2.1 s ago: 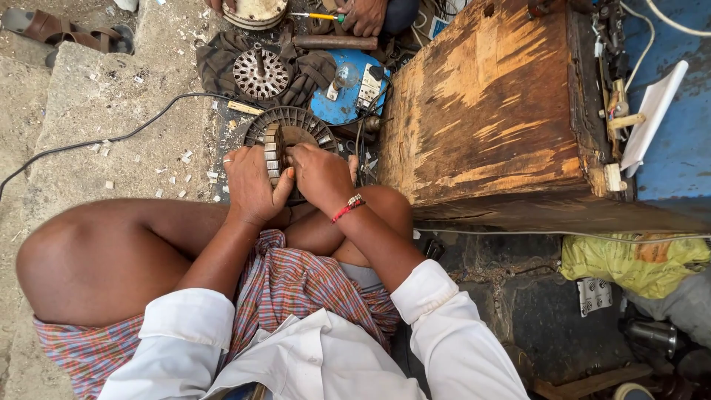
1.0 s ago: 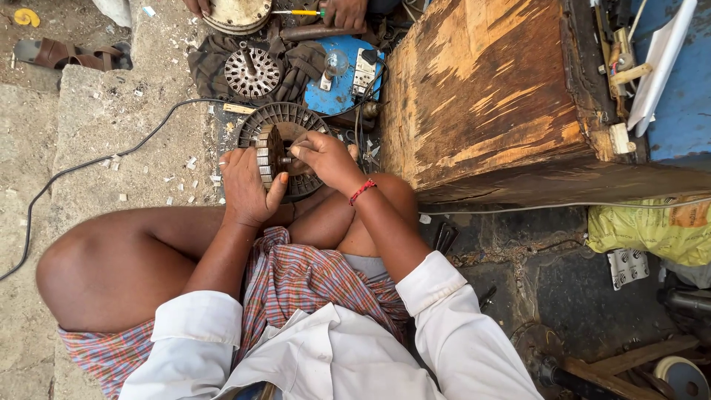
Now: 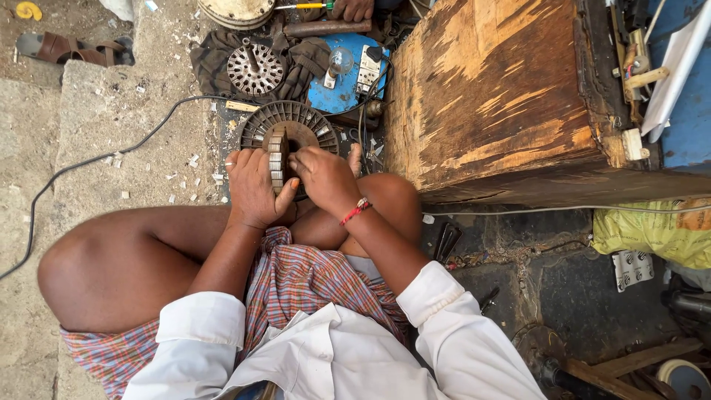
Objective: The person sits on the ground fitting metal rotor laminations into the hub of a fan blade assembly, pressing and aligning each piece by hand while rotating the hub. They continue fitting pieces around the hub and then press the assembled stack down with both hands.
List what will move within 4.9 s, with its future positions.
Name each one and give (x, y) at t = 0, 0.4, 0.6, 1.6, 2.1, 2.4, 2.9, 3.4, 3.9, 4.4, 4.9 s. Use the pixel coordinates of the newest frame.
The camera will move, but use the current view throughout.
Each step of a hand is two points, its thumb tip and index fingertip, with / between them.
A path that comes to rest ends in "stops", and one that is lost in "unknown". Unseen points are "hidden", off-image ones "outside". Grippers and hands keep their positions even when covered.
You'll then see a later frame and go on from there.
slotted metal lamination core with shaft: (278, 161) (274, 155) (274, 151) (279, 157) (277, 151) (274, 150) (276, 151) (270, 148) (272, 149) (280, 157) (286, 160)
left hand: (300, 178)/(277, 161) (298, 172)/(274, 160) (299, 171)/(273, 154) (301, 173)/(276, 154) (298, 170)/(275, 151) (298, 169)/(274, 150) (297, 167)/(272, 151) (287, 165)/(271, 151) (290, 166)/(272, 151) (304, 176)/(277, 157) (308, 182)/(280, 153)
right hand: (295, 165)/(294, 161) (300, 172)/(291, 159) (302, 163)/(293, 155) (305, 164)/(296, 152) (294, 151)/(295, 148) (293, 157)/(299, 153) (302, 160)/(294, 154) (293, 147)/(292, 140) (307, 142)/(293, 149) (296, 161)/(301, 144) (300, 154)/(300, 155)

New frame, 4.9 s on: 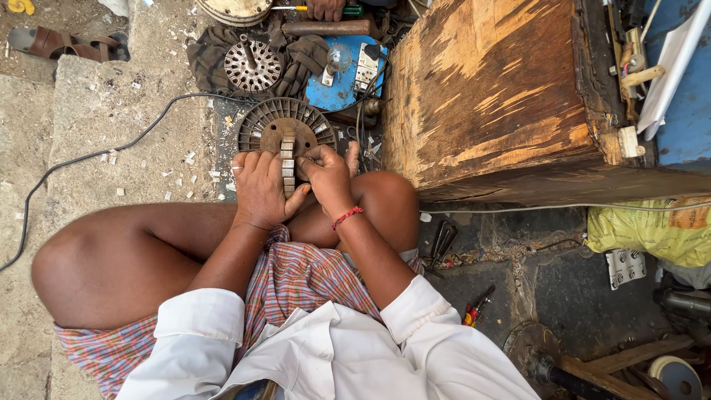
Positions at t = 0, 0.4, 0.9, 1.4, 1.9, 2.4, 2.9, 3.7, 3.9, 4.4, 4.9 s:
slotted metal lamination core with shaft: (288, 164) (283, 163) (278, 159) (275, 155) (270, 150) (267, 148) (271, 163) (269, 159) (270, 160) (273, 156) (271, 154)
left hand: (310, 185)/(282, 157) (306, 181)/(278, 158) (301, 175)/(275, 155) (301, 172)/(273, 151) (291, 163)/(269, 151) (253, 133)/(260, 142) (251, 133)/(261, 157) (257, 137)/(271, 147) stops
right hand: (301, 158)/(301, 160) (296, 155)/(296, 156) (294, 159)/(291, 153) (291, 154)/(287, 149) (281, 148)/(277, 141) (291, 153)/(298, 143) (288, 163)/(288, 158) (284, 148)/(286, 150) stops

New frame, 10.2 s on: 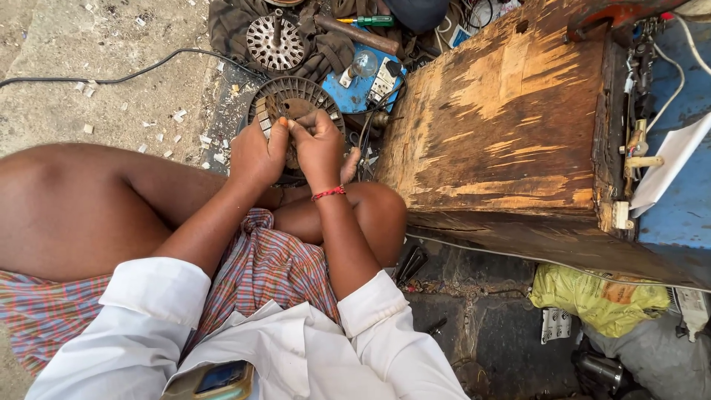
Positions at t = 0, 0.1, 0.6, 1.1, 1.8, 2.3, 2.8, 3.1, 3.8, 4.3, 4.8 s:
slotted metal lamination core with shaft: (271, 130) (271, 129) (272, 131) (272, 130) (276, 129) (284, 130) (277, 125) (284, 124) (275, 123) (273, 129) (275, 120)
left hand: (281, 121)/(272, 122) (282, 121)/(274, 124) (282, 121)/(275, 122) (285, 122)/(277, 124) (290, 125)/(282, 127) (301, 129)/(284, 127) (287, 119)/(276, 126) (296, 132)/(281, 124) (294, 142)/(280, 123) (271, 118)/(263, 122) (284, 134)/(269, 112)
right hand: (294, 123)/(298, 125) (294, 123)/(298, 126) (293, 124)/(300, 128) (293, 120)/(301, 122) (296, 122)/(302, 127) (302, 125)/(307, 127) (327, 129)/(330, 135) (321, 129)/(318, 130) (300, 134)/(300, 134) (292, 135)/(293, 131) (292, 127)/(293, 127)

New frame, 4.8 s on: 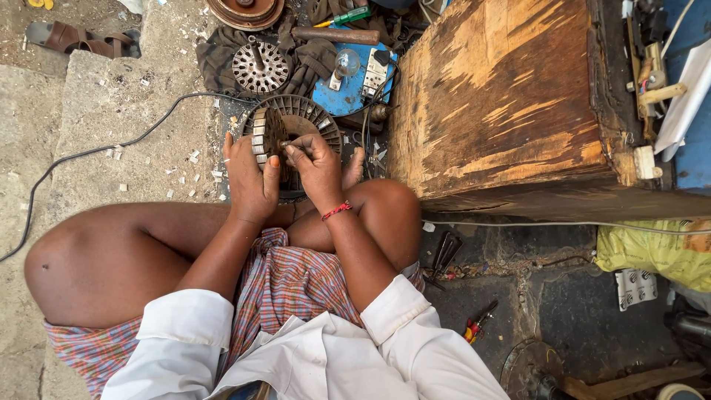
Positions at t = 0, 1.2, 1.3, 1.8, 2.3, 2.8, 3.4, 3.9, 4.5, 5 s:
left hand: (276, 156)/(261, 138) (278, 158)/(263, 159) (275, 157)/(261, 156) (278, 159)/(262, 157) (276, 160)/(260, 157) (268, 156)/(254, 149) (271, 154)/(257, 152) (274, 152)/(259, 152) (277, 150)/(265, 151) (279, 152)/(268, 152)

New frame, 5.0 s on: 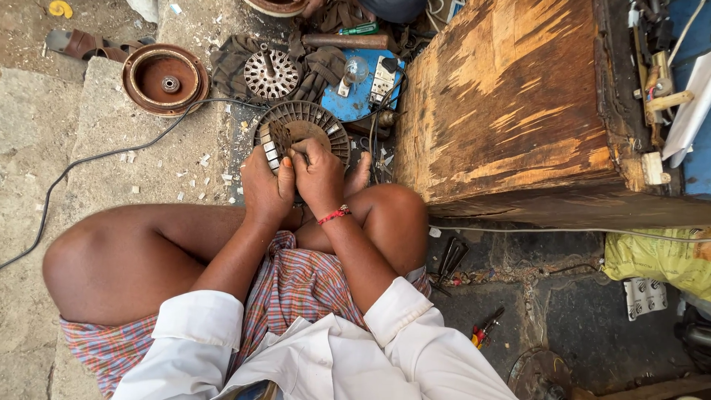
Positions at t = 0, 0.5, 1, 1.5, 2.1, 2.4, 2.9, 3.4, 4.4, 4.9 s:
right hand: (293, 150)/(294, 148) (296, 155)/(296, 150) (296, 153)/(299, 151) (296, 147)/(301, 150) (298, 146)/(302, 146) (297, 140)/(299, 139) (301, 143)/(303, 143) (298, 141)/(300, 141) (294, 138)/(295, 138) (292, 136)/(295, 134)

